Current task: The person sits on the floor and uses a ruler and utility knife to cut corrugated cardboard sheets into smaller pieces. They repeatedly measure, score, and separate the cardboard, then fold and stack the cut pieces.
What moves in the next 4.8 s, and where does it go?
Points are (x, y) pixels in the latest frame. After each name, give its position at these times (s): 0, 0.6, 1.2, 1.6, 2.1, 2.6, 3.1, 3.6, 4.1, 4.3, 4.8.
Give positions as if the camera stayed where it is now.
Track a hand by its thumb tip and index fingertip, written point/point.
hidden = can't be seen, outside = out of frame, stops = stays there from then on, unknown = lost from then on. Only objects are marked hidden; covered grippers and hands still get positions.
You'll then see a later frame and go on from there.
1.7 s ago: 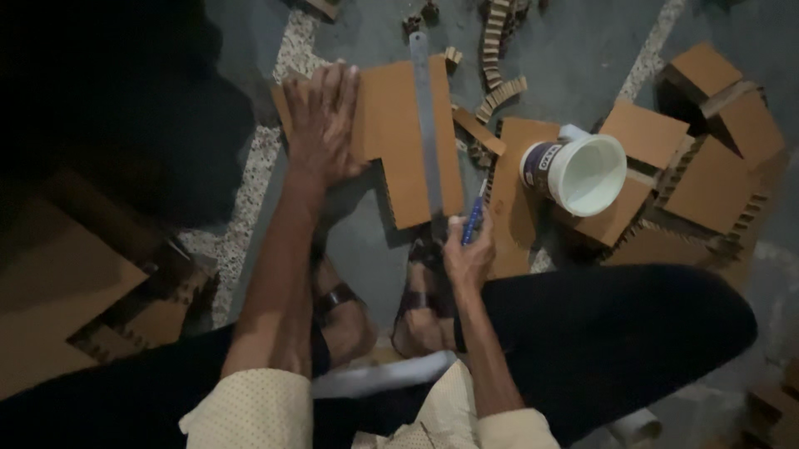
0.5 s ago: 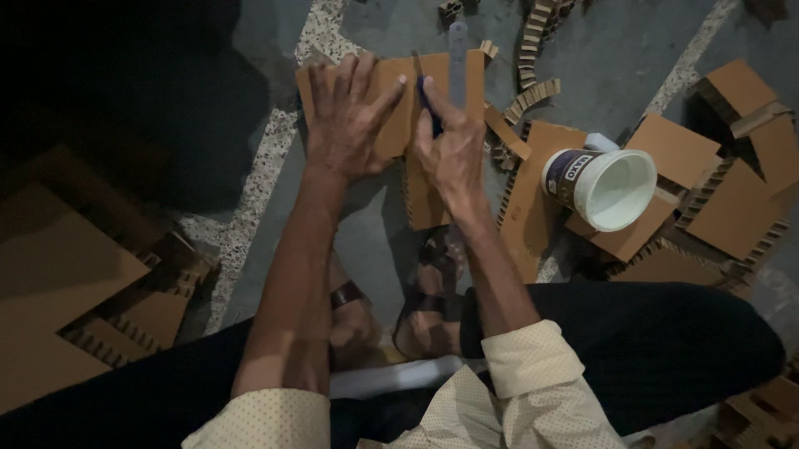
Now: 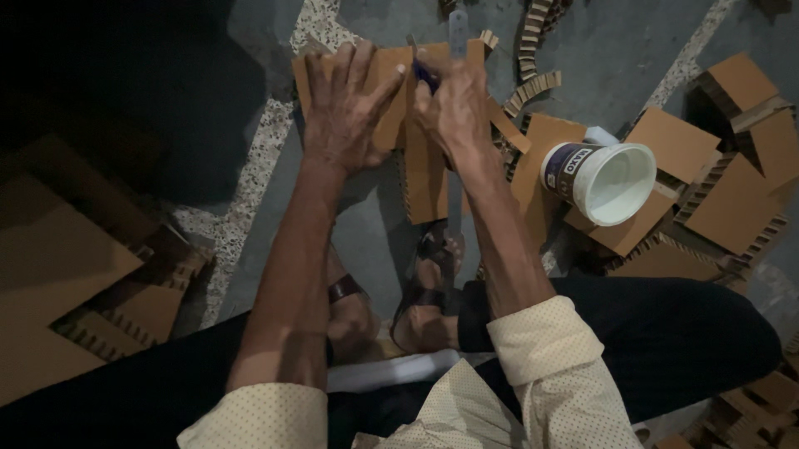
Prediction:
blue utility knife: (423, 72) (428, 134) (436, 227) (435, 256) (443, 241) (407, 101) (402, 91) (415, 174) (471, 216) (492, 229) (455, 198)
steel ruler: (456, 181) (456, 181) (456, 181) (456, 181) (456, 181) (456, 181) (456, 181) (456, 181) (456, 120) (464, 124) (437, 105)
L-shaped cardboard sheet: (412, 115) (411, 106) (418, 108) (418, 107) (412, 108) (404, 112) (405, 113) (414, 108) (416, 106) (413, 117) (382, 116)
left hand: (379, 159)/(402, 65) (374, 160)/(399, 64) (376, 157)/(400, 66) (377, 153)/(400, 65) (387, 147)/(375, 42) (371, 143)/(371, 40) (372, 132)/(369, 36) (388, 144)/(367, 35) (382, 143)/(368, 35) (370, 97)/(385, 33) (407, 191)/(355, 118)
right hand: (427, 79)/(426, 52) (439, 134)/(425, 119) (438, 229)/(434, 197) (437, 256)/(432, 228) (445, 255)/(448, 223) (407, 110)/(411, 70) (409, 94)/(403, 69) (423, 182)/(415, 158) (455, 214)/(470, 213) (463, 218)/(470, 217) (430, 195)/(434, 185)

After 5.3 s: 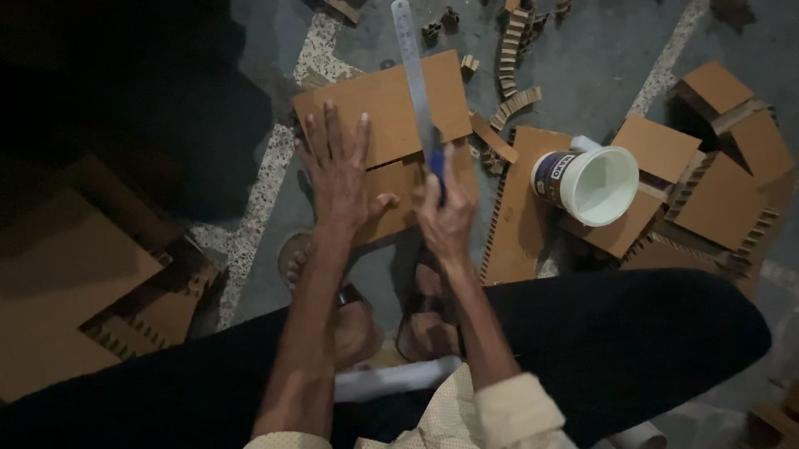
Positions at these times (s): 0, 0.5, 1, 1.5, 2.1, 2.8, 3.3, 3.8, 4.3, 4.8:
blue utility knife: (437, 166) (394, 110) (395, 102) (395, 99) (394, 106) (412, 184) (447, 191) (434, 180) stops
steel ruler: (418, 97) (418, 97) (418, 97) (418, 97) (418, 97) (418, 97) (428, 132) (426, 128) (435, 123) (435, 122)
left hand: (399, 202)/(363, 115) (383, 225)/(381, 154) (385, 229)/(381, 159) (386, 225)/(384, 158) (388, 235)/(382, 158) (384, 229)/(383, 160) (396, 230)/(383, 161) (399, 167)/(380, 74) (404, 166)/(384, 72) (404, 166)/(372, 68)
right hand: (433, 180)/(449, 148) (397, 115)/(397, 90) (399, 104)/(392, 84) (397, 102)/(395, 78) (404, 104)/(391, 95) (412, 184)/(410, 159) (443, 192)/(448, 176) (425, 179)/(435, 169) (421, 180)/(430, 172) (420, 180)/(427, 172)

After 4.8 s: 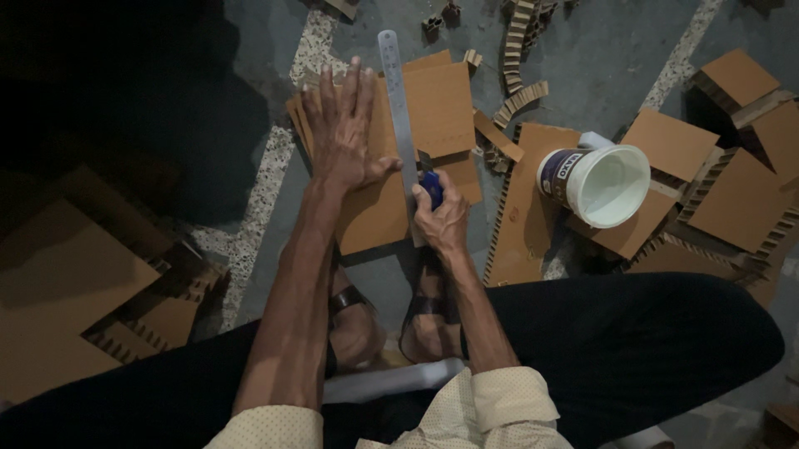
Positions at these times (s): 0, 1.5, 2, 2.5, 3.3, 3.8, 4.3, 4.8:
blue utility knife: (431, 186) (428, 182) (433, 183) (408, 112) (409, 112) (449, 205) (458, 233) (444, 253)
steel ruler: (403, 135) (401, 133) (399, 138) (396, 143) (396, 125) (408, 140) (431, 169) (431, 169)
L-shaped cardboard sheet: (383, 146) (382, 143) (377, 145) (376, 144) (377, 135) (390, 140) (403, 163) (402, 153)
left hand: (402, 171)/(366, 73) (402, 162)/(390, 83) (379, 148)/(385, 76) (384, 138)/(384, 77) (387, 143)/(384, 73) (392, 147)/(387, 73) (411, 193)/(401, 133) (404, 283)/(400, 233)
right hand: (419, 186)/(426, 177) (418, 185)/(426, 176) (421, 185)/(431, 165) (411, 121)/(413, 89) (411, 126)/(409, 96) (444, 210)/(450, 193) (444, 245)/(454, 219) (434, 272)/(443, 244)

